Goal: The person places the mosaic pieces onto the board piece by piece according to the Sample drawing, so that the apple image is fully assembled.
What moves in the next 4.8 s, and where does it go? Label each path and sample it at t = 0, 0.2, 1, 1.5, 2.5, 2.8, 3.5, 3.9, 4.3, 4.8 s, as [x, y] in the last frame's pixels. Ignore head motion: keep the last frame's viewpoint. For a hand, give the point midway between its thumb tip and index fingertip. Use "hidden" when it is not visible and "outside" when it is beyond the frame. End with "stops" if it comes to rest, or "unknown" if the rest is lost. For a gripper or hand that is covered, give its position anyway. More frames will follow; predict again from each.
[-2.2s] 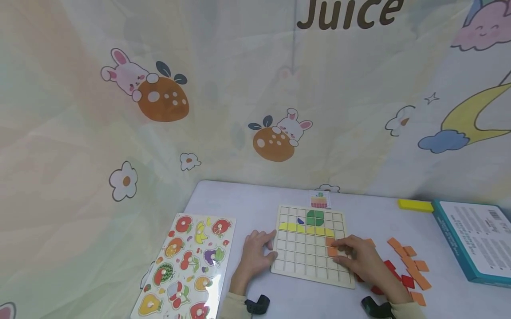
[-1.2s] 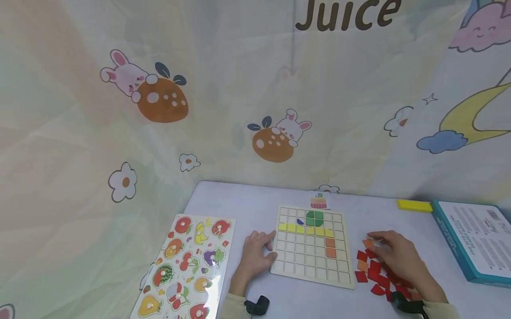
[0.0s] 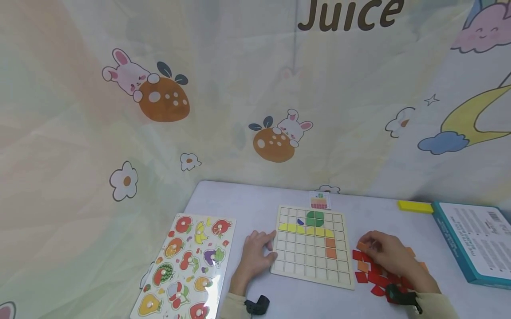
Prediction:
orange square mosaic tile: [363, 245] [360, 243] [332, 233] [322, 239] stops
orange square mosaic tile: [385, 243] [385, 243] [385, 243] [385, 243] [385, 243] [385, 243] [383, 243] [380, 239] [370, 235] [351, 237]
right hand: [364, 248] [360, 243] [335, 235] [323, 240] [323, 243] [328, 239] [381, 244] [379, 238] [371, 236] [353, 237]

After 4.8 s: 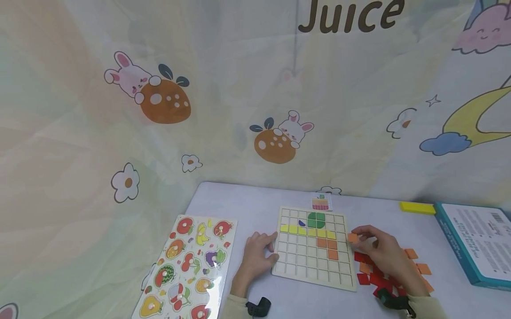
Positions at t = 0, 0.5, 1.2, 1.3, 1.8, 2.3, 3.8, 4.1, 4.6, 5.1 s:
orange square mosaic tile: [353, 238] [327, 250] [323, 252] stops
orange square mosaic tile: [401, 254] [401, 254] [401, 254] [401, 254] [401, 254] hidden [393, 244] [371, 239] [336, 237] [314, 240]
right hand: [355, 239] [329, 252] [325, 254] [325, 254] [327, 253] [392, 244] [394, 241] [374, 239] [339, 239] [316, 241]

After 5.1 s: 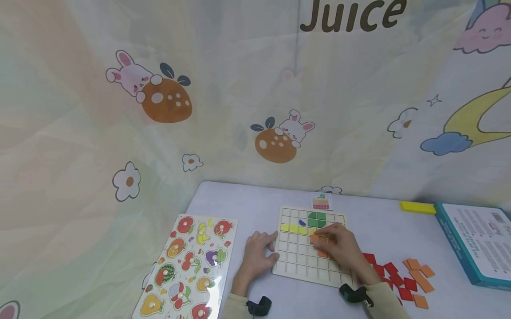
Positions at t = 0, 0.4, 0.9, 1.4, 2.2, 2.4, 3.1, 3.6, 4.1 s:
orange square mosaic tile: [366, 267] [366, 267] [366, 267] [366, 267] [363, 266] [363, 267] [360, 260] [347, 247] [324, 246]
right hand: [317, 240] [315, 242] [315, 242] [355, 242] [368, 269] [367, 271] [365, 259] [347, 246] [326, 248]

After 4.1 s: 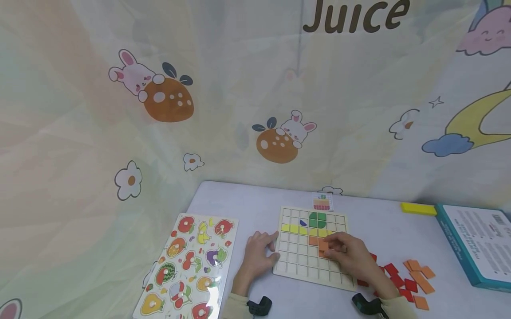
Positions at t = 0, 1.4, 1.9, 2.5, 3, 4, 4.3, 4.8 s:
orange square mosaic tile: [324, 246] [313, 251] stops
orange square mosaic tile: [414, 265] hidden [416, 265] [411, 260] [375, 246] [306, 237] stops
right hand: [326, 248] [373, 247] [417, 267] [412, 259] [378, 247] [307, 240] [305, 242] [308, 239]

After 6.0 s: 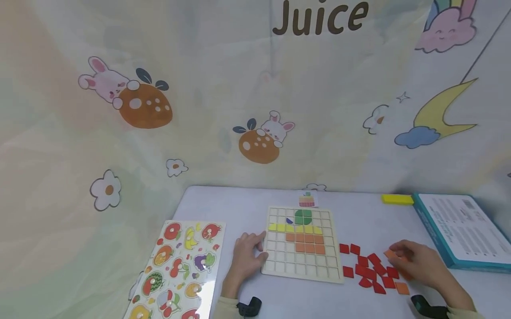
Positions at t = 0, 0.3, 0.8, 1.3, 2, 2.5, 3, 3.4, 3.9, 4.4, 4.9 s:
orange square mosaic tile: [390, 254] [389, 254] [388, 252] [361, 239] [300, 242] [291, 246] stops
right hand: [393, 259] [392, 258] [390, 255] [360, 240] [302, 244] [291, 248] [291, 249] [291, 248] [342, 243] [398, 258] [406, 266]

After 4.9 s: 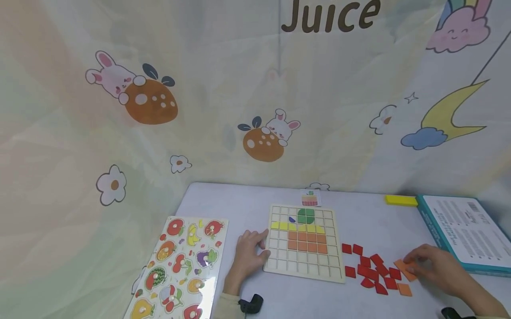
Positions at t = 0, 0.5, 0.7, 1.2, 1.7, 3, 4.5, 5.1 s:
orange square mosaic tile: [410, 266] [402, 264] [401, 263] [397, 261] [387, 246] [291, 229] [283, 234] [283, 234]
right hand: [409, 268] [398, 266] [400, 266] [398, 263] [387, 244] [291, 232] [325, 229] [399, 269]

